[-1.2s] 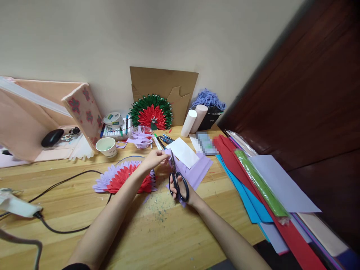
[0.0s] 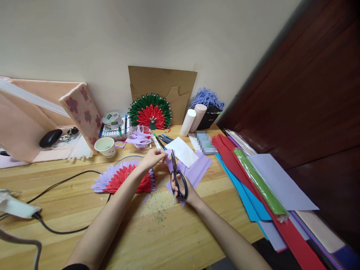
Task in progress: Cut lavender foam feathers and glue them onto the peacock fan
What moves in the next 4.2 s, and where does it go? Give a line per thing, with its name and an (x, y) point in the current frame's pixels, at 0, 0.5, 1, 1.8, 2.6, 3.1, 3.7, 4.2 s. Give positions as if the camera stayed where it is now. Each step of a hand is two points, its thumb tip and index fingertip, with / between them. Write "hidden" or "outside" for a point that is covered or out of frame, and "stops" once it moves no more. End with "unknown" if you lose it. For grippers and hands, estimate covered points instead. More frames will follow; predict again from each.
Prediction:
black-handled scissors: (177, 176) (181, 174) (189, 167) (177, 177) (178, 177) (178, 177) (188, 168) (191, 168)
small lavender foam piece: (168, 153) (168, 155) (176, 165) (170, 154) (171, 154) (171, 154) (178, 161) (180, 162)
left hand: (169, 155)/(167, 159) (170, 155)/(167, 157) (180, 170)/(177, 170) (172, 157)/(170, 158) (173, 157)/(172, 158) (172, 157)/(171, 157) (183, 163)/(179, 165) (185, 165)/(180, 168)
right hand: (177, 173)/(171, 179) (187, 169)/(173, 176) (180, 166)/(181, 169) (183, 172)/(170, 182) (184, 172)/(171, 181) (182, 174)/(173, 182) (181, 165)/(180, 173) (183, 164)/(183, 168)

